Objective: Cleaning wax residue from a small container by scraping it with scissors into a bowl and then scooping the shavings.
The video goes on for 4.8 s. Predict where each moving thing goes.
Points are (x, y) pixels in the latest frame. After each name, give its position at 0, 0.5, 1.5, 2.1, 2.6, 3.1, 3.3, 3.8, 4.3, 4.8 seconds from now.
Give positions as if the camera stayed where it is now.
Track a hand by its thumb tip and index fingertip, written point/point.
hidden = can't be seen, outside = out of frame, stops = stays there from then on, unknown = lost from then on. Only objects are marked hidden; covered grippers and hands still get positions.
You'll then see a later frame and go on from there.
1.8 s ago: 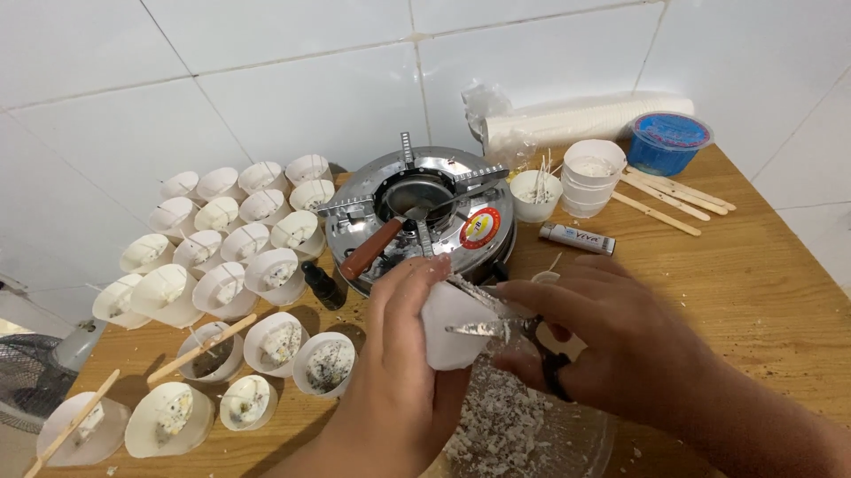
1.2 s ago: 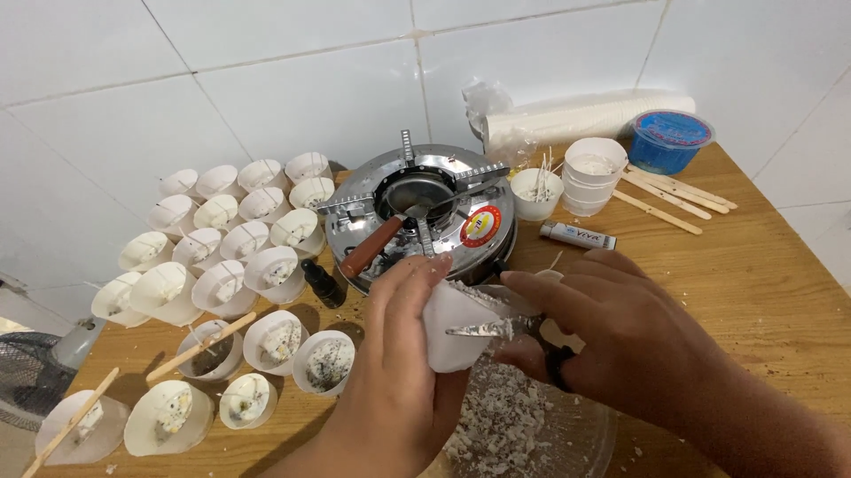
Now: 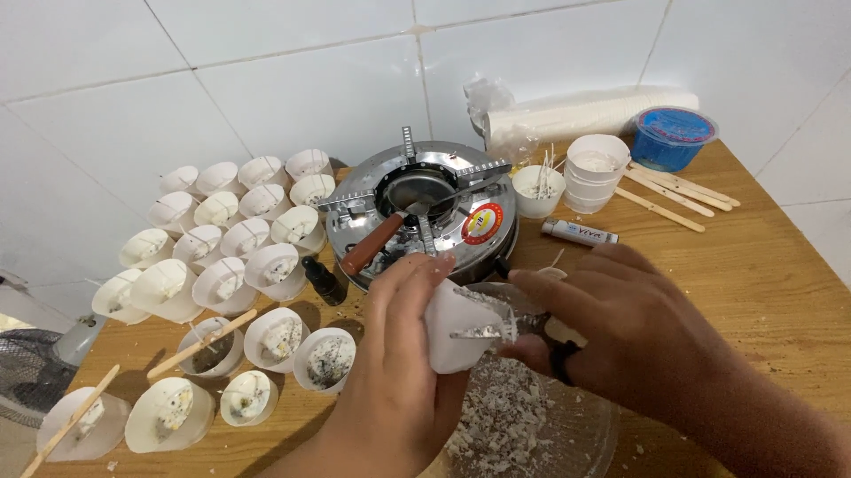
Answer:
black-handled scissors: (529, 327) (536, 311) (529, 325) (529, 324) (535, 313) (534, 312) (532, 322) stops
left hand: (472, 344)/(443, 256) (466, 347)/(440, 255) (470, 348)/(441, 257) (470, 349)/(441, 259) (455, 349)/(439, 254) (445, 345)/(440, 256) (463, 348)/(441, 259) (458, 353)/(442, 256) (457, 347)/(441, 259) (472, 350)/(442, 257)
right hand: (503, 349)/(517, 286) (523, 318)/(529, 287) (518, 325)/(522, 288) (511, 330)/(518, 291) (533, 315)/(526, 288) (528, 316)/(534, 294) (518, 326)/(514, 302) (522, 319)/(539, 301) (519, 324)/(528, 301) (526, 327)/(521, 301)

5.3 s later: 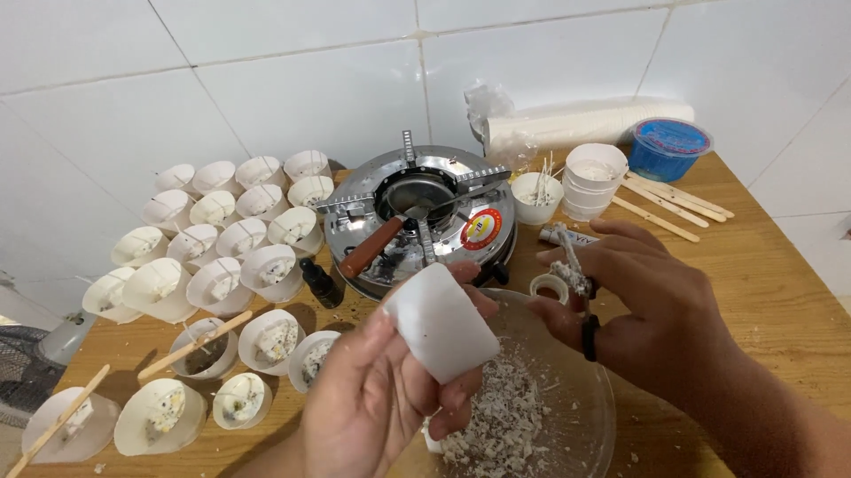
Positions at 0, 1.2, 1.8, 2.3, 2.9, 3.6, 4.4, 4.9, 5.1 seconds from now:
black-handled scissors: (578, 285) (542, 319) (539, 311) (540, 312) (540, 304) (537, 309) stops
left hand: (385, 310)/(465, 271) (398, 300)/(484, 297) (398, 294)/(460, 306) (401, 293)/(468, 315) (405, 289)/(469, 302) (400, 291)/(458, 312) (407, 296)/(467, 297) (406, 292)/(478, 301) (410, 296)/(481, 296)
right hand: (534, 298)/(547, 268) (529, 320)/(507, 289) (516, 330)/(524, 275) (515, 332)/(523, 276) (545, 301)/(547, 274) (531, 311)/(537, 271) (515, 326)/(525, 272) (525, 314)/(545, 292) (525, 320)/(542, 283)

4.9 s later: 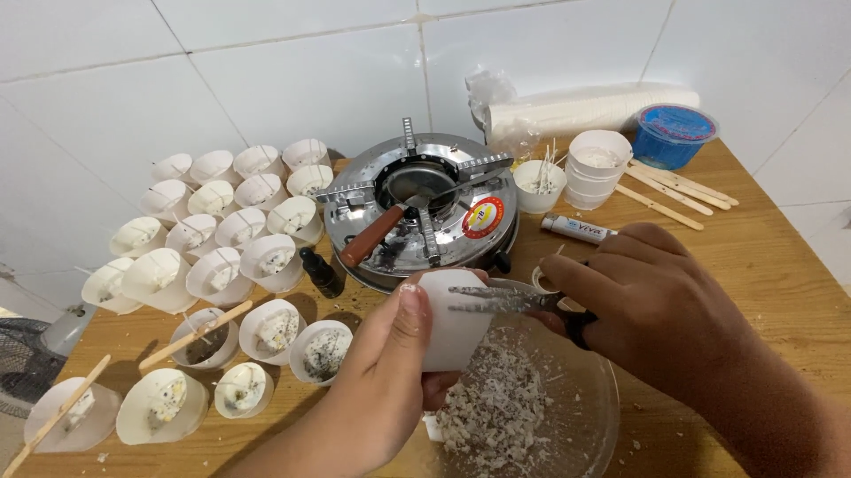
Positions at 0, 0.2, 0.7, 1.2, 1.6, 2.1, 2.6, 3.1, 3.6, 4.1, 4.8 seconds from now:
white wax block: (455, 320) (455, 321) (454, 324) (456, 331) (456, 331) (466, 336) (448, 312) (467, 345) (482, 345) (482, 329) (486, 322)
black-handled scissors: (543, 303) (544, 305) (540, 309) (543, 310) (538, 317) (543, 312) (585, 290) (641, 332) (658, 333) (721, 339) (650, 387)
left hand: (409, 284)/(482, 293) (413, 288)/(485, 288) (412, 280)/(489, 290) (415, 279)/(479, 313) (419, 282)/(486, 320) (431, 286)/(501, 311) (415, 304)/(468, 280) (488, 355)/(488, 318) (502, 360)/(490, 325) (508, 358)/(485, 284) (500, 365)/(483, 288)
right hand: (530, 306)/(550, 283) (529, 311)/(547, 274) (515, 324)/(536, 286) (523, 325)/(545, 293) (511, 338)/(543, 300) (529, 320)/(543, 294) (591, 328)/(583, 270) (670, 349)/(657, 309) (725, 362)/(673, 310) (723, 413)/(745, 371) (670, 447)/(691, 384)

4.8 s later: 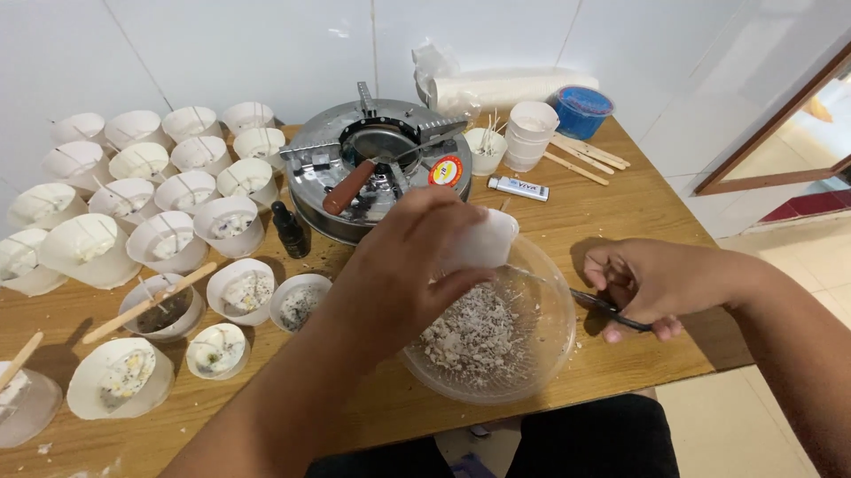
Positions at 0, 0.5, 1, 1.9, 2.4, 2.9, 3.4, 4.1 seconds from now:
white wax block: (479, 240) (485, 246) (531, 227) (548, 210) (560, 193) (543, 221) (534, 224) (543, 234)
black-handled scissors: (586, 300) (562, 306) stops
left hand: (490, 277)/(477, 210) (501, 283)/(477, 200) (490, 260)/(497, 202) (510, 305)/(497, 223) (484, 286)/(497, 235) (492, 285)/(483, 273) (484, 277)/(469, 279) (464, 254)/(453, 259)
right hand: (604, 341)/(616, 292) (580, 275)/(568, 196) (553, 258)/(534, 202) (565, 224)/(553, 189) (581, 204)/(579, 180) (557, 236)/(551, 199) (533, 240)/(533, 220) (523, 200)/(521, 189)

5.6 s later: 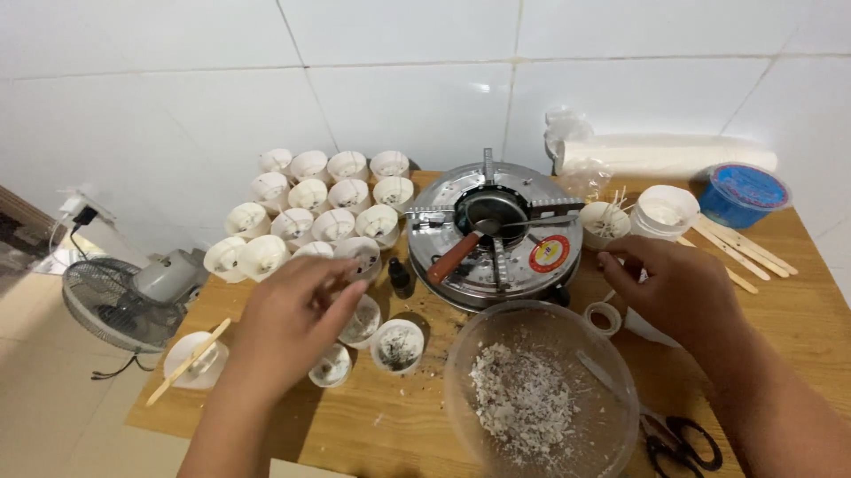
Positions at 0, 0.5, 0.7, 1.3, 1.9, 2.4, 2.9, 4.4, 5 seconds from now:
small saucepan with wooden handle: (492, 215) (492, 215) (492, 215) (492, 215) (492, 215) (492, 215) (492, 215) (491, 214) (542, 229)
metal spoon: (523, 223) (523, 223) (523, 223) (523, 223) (523, 223) (523, 223) (523, 223) (523, 223) (594, 256)
left hand: (360, 290)/(361, 267) (399, 260)/(386, 262) (395, 252)/(383, 251) (267, 386)/(264, 365) (281, 327)/(274, 287) (276, 337)/(274, 302) (335, 343)/(330, 309) (463, 256)/(429, 259) (461, 302)/(426, 300)
right hand: (611, 260)/(611, 254) (610, 257)/(612, 255) (610, 260)/(610, 257) (607, 259)/(608, 256) (610, 260)/(612, 258) (614, 266)/(615, 262) (614, 269)/(610, 261) (609, 264)/(607, 259) (594, 296)/(613, 237)

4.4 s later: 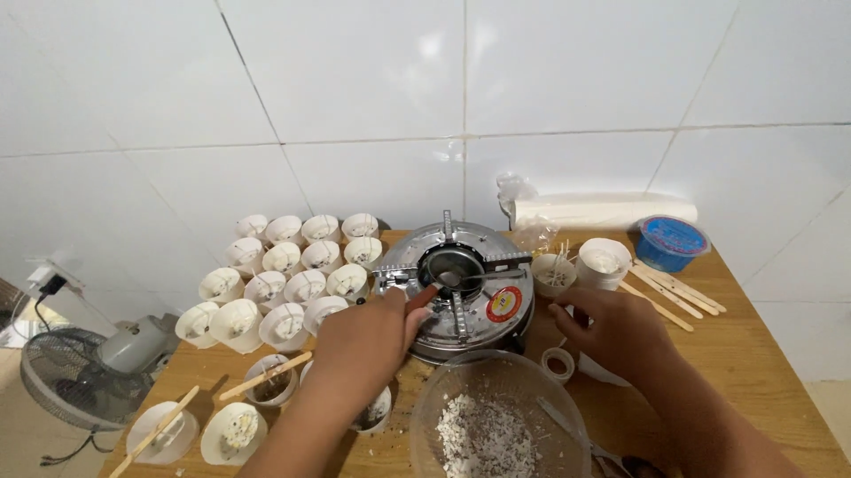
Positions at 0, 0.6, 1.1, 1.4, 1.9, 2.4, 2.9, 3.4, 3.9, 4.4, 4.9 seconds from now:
small saucepan with wooden handle: (451, 271) (494, 284) (608, 336) (694, 360) (602, 308) (453, 353) (501, 324) (486, 357) (465, 386) (462, 392) (469, 399)
metal spoon: (481, 276) (537, 307) (711, 303) (717, 317) (724, 276) (528, 399) (530, 390) (521, 402) (529, 402) (552, 432) (566, 423)
left hand: (424, 312)/(394, 316) (422, 356)/(390, 357) (528, 378)/(487, 365) (647, 400)/(601, 387) (535, 370)/(507, 377) (344, 421)/(354, 412) (399, 391)/(398, 369) (392, 410)/(381, 382) (370, 443)/(360, 403) (368, 448)/(356, 410) (377, 454)/(367, 415)
right hand: (560, 312)/(558, 307) (536, 345)/(547, 290) (779, 271)/(749, 283) (723, 287)/(706, 305) (798, 256)/(779, 266) (571, 370)/(556, 391) (550, 384)/(532, 388) (547, 388)/(533, 406) (555, 367)/(539, 388) (566, 399)/(553, 412) (586, 368)/(575, 393)

